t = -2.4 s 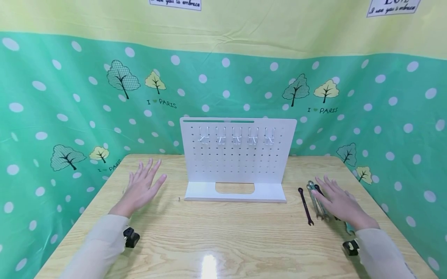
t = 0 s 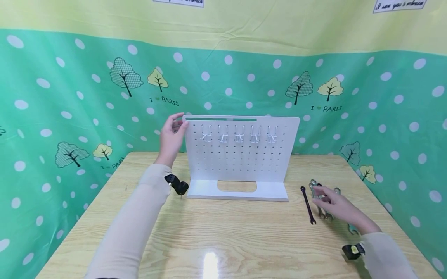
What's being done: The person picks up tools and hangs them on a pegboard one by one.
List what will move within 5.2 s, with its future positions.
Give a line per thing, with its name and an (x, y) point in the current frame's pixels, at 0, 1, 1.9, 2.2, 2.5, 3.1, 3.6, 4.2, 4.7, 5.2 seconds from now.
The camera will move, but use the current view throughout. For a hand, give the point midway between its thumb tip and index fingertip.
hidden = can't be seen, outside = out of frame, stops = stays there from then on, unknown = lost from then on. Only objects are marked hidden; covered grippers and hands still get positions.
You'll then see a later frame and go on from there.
small black wrench: (308, 205) (308, 205) (307, 203) (307, 203) (308, 204) (309, 204) (305, 199) (293, 190) (269, 184) (243, 178)
right hand: (313, 194) (307, 200) (304, 203) (306, 204) (306, 204) (304, 202) (301, 196) (288, 187) (264, 181) (237, 176)

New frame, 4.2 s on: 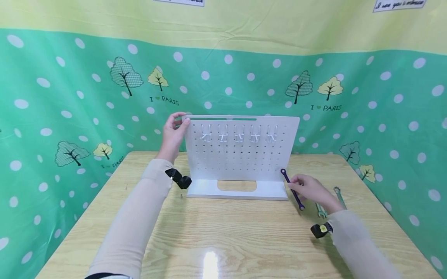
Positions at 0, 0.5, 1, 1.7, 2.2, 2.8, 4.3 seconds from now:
small black wrench: (293, 189) (268, 183) (242, 177) (212, 167) (207, 160) (207, 158) (206, 149)
right hand: (287, 187) (264, 180) (237, 175) (207, 165) (200, 157) (201, 155) (208, 160)

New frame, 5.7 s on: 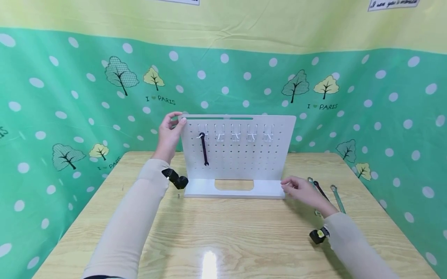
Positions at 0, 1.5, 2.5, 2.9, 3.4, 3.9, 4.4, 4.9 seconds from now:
small silver wrench: hidden (312, 198) (314, 198) (314, 198) (312, 197) (307, 193) (291, 188) (269, 179)
right hand: (281, 186) (310, 195) (311, 198) (310, 198) (310, 194) (304, 190) (287, 185) (265, 177)

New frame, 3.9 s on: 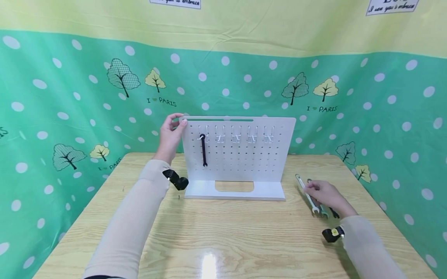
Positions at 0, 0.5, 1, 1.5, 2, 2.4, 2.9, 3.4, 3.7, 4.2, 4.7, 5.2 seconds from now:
small silver wrench: (307, 194) (291, 189) (269, 180) (245, 173) (230, 163) (226, 162) (223, 161) (222, 157) (220, 155) (220, 153) stops
right hand: (303, 191) (287, 186) (265, 179) (240, 171) (225, 161) (220, 159) (219, 159) (217, 158) (217, 158) (219, 157) (226, 161) (247, 169)

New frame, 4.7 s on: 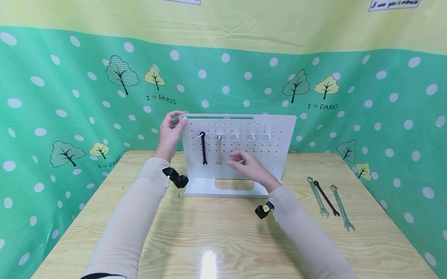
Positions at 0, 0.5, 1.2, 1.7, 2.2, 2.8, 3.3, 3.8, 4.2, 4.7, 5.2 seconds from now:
right hand: (226, 160) (247, 167) (281, 180) (307, 186) (316, 192) (316, 195) (317, 198) (315, 197) (315, 195) (317, 192) (314, 189)

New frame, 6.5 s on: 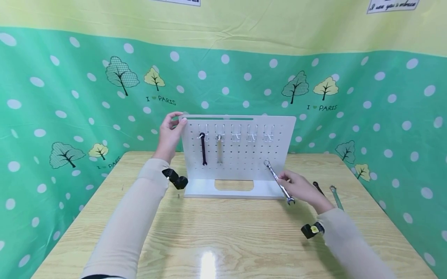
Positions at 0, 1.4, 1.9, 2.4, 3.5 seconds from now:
medium silver wrench: (279, 182) (245, 161) (242, 161) (239, 156) (237, 152)
right hand: (277, 182) (242, 161) (239, 161) (237, 158) (243, 160)

